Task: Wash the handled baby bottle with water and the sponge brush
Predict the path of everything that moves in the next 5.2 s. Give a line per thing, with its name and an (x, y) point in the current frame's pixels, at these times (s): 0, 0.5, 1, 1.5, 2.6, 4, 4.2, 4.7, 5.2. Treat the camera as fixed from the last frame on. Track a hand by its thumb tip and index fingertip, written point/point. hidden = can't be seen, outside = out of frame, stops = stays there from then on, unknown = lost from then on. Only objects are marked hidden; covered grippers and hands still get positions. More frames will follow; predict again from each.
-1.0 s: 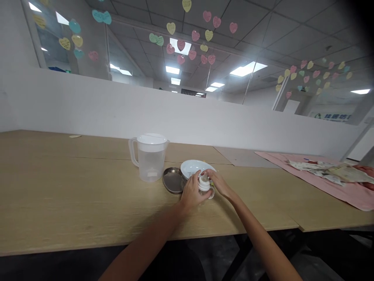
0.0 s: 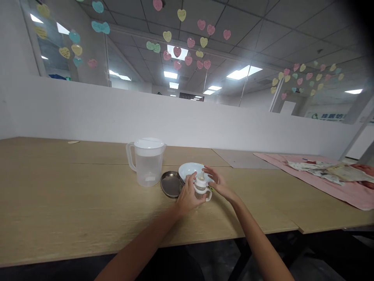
translucent lidded water pitcher: (148, 162) (148, 162) (148, 162) (148, 162) (148, 162) (165, 158) (167, 160) (169, 164) (169, 164)
white bottle collar ring: (201, 181) (210, 165) (213, 167) (205, 167) hidden (190, 177) stops
clear silicone bottle nipple: (202, 176) (212, 161) (214, 165) (206, 165) hidden hidden hidden hidden hidden
left hand: (205, 194)/(197, 172) (205, 194)/(195, 172) (204, 193)/(196, 173) (202, 175)/(200, 164) (194, 176)/(190, 174) (171, 169)/(151, 157) (174, 172)/(159, 157) (175, 175)/(169, 160) (172, 175)/(172, 161)
right hand: (205, 183)/(203, 168) (207, 170)/(208, 160) (209, 170)/(211, 162) (203, 171)/(203, 163) (203, 178)/(208, 181) (222, 172)/(219, 178) stops

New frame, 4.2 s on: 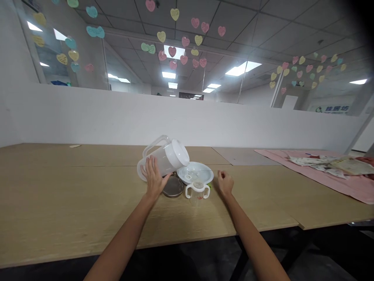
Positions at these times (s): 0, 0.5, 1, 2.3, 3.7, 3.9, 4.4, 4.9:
translucent lidded water pitcher: (164, 160) (166, 164) (166, 164) (172, 159) (146, 158) (146, 159) stops
yellow sponge brush with green handle: (210, 186) (210, 186) (210, 186) (210, 186) hidden hidden hidden (224, 164)
left hand: (171, 172)/(155, 158) (172, 175)/(165, 160) (170, 175)/(168, 161) (172, 176)/(156, 158) (158, 165)/(132, 159) stops
right hand: (219, 171)/(217, 176) (219, 171)/(217, 177) (218, 172)/(217, 178) (219, 171)/(217, 177) (211, 181)/(212, 184) (212, 182)/(213, 184) (213, 182)/(214, 184) (226, 172)/(225, 173)

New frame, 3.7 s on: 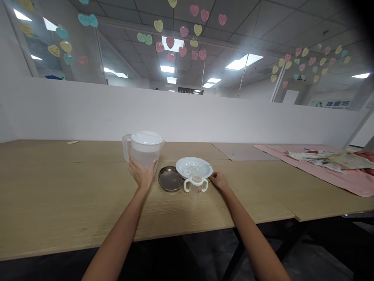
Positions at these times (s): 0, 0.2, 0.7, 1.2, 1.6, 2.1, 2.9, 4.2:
yellow sponge brush with green handle: hidden hidden hidden (223, 159) (221, 154) (217, 154) (198, 165) (198, 164)
bottle straw with white weight: hidden hidden hidden hidden hidden hidden (184, 167) (177, 160)
left hand: (157, 160)/(131, 155) (156, 160)/(130, 156) (155, 160)/(129, 158) (154, 161)/(130, 155) (192, 167)/(197, 167) (195, 172)/(195, 171) (189, 170)/(180, 156) (177, 158)/(170, 155)
right hand: (210, 176)/(211, 179) (211, 177)/(211, 179) (212, 177)/(213, 178) (225, 167)/(224, 168) (224, 164)/(221, 168) (221, 164)/(218, 168) (209, 167)/(213, 176) (212, 167)/(213, 169)

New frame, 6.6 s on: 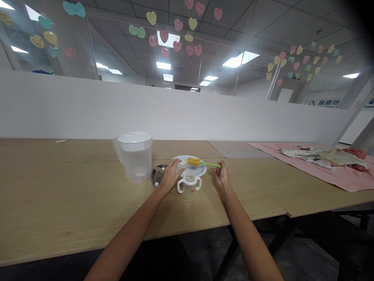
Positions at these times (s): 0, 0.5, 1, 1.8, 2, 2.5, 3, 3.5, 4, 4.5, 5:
yellow sponge brush with green handle: (203, 163) (203, 163) (206, 160) (199, 161) (194, 166) (202, 161) (201, 167) (200, 167) (199, 168) (200, 163) (200, 165)
clear dome bottle cap: (180, 166) (180, 166) (180, 165) (178, 164) (182, 166) (167, 162) (163, 165) (165, 169) (161, 171) stops
left hand: (183, 168)/(182, 162) (183, 169)/(184, 161) (184, 167)/(183, 159) (185, 167)/(178, 155) (187, 171)/(184, 158) (173, 162)/(171, 157) (166, 165)/(163, 158) (166, 172)/(167, 163) (184, 172)/(185, 174) (180, 167)/(182, 167) (183, 166)/(184, 162)
right hand: (223, 159)/(219, 163) (222, 160)/(220, 164) (227, 158)/(223, 165) (222, 157)/(215, 163) (217, 157)/(210, 164) (224, 157)/(217, 163) stops

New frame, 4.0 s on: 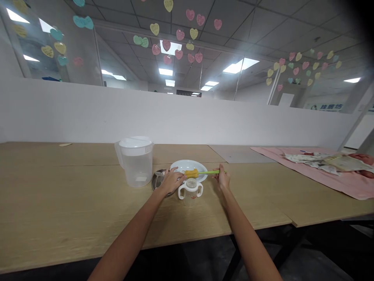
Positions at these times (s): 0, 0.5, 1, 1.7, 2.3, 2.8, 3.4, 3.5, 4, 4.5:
yellow sponge brush with green handle: (200, 173) (201, 168) (201, 170) (202, 171) (205, 172) (210, 167) (195, 172) stops
clear silicone bottle nipple: hidden (179, 171) (182, 170) (184, 174) (184, 173) (170, 171) hidden hidden hidden hidden
left hand: (185, 177)/(186, 179) (181, 172)/(183, 172) (183, 171)/(185, 167) (186, 175)/(188, 169) (186, 175)/(186, 171) (171, 169)/(172, 175) (171, 177)/(171, 177) (170, 176)/(170, 177) (171, 174)/(171, 174) (182, 177)/(182, 169)
right hand: (220, 163)/(216, 170) (224, 163)/(219, 169) (221, 163)/(217, 170) (219, 163)/(216, 170) (222, 164)/(219, 170) (230, 167)/(226, 172) (210, 165)/(207, 170) (211, 165)/(207, 170) (210, 165)/(205, 171) (212, 165)/(209, 171)

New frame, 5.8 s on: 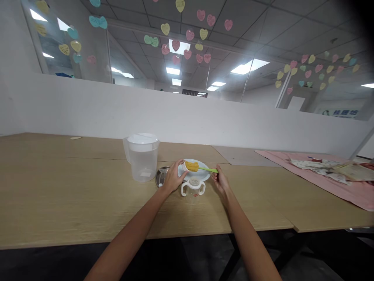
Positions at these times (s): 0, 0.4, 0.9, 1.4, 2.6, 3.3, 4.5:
clear baby bottle with white handles: (193, 190) (193, 190) (193, 190) (193, 190) (193, 190) (193, 187) (187, 177)
yellow sponge brush with green handle: (200, 168) (201, 172) (200, 172) (202, 170) (202, 173) (212, 169) (224, 175)
white bottle collar ring: (183, 166) (184, 171) (181, 171) (176, 170) (171, 179) (170, 182) hidden
left hand: (187, 171)/(185, 162) (187, 172)/(190, 170) (188, 176)/(183, 174) (179, 171)/(179, 168) (177, 180)/(174, 177) (198, 191)/(196, 178) (189, 176)/(182, 161)
right hand: (218, 164)/(217, 171) (218, 164)/(218, 173) (218, 165)/(216, 172) (221, 164)/(220, 172) (220, 166)/(219, 172) (224, 163)/(224, 172) (229, 177)/(228, 178)

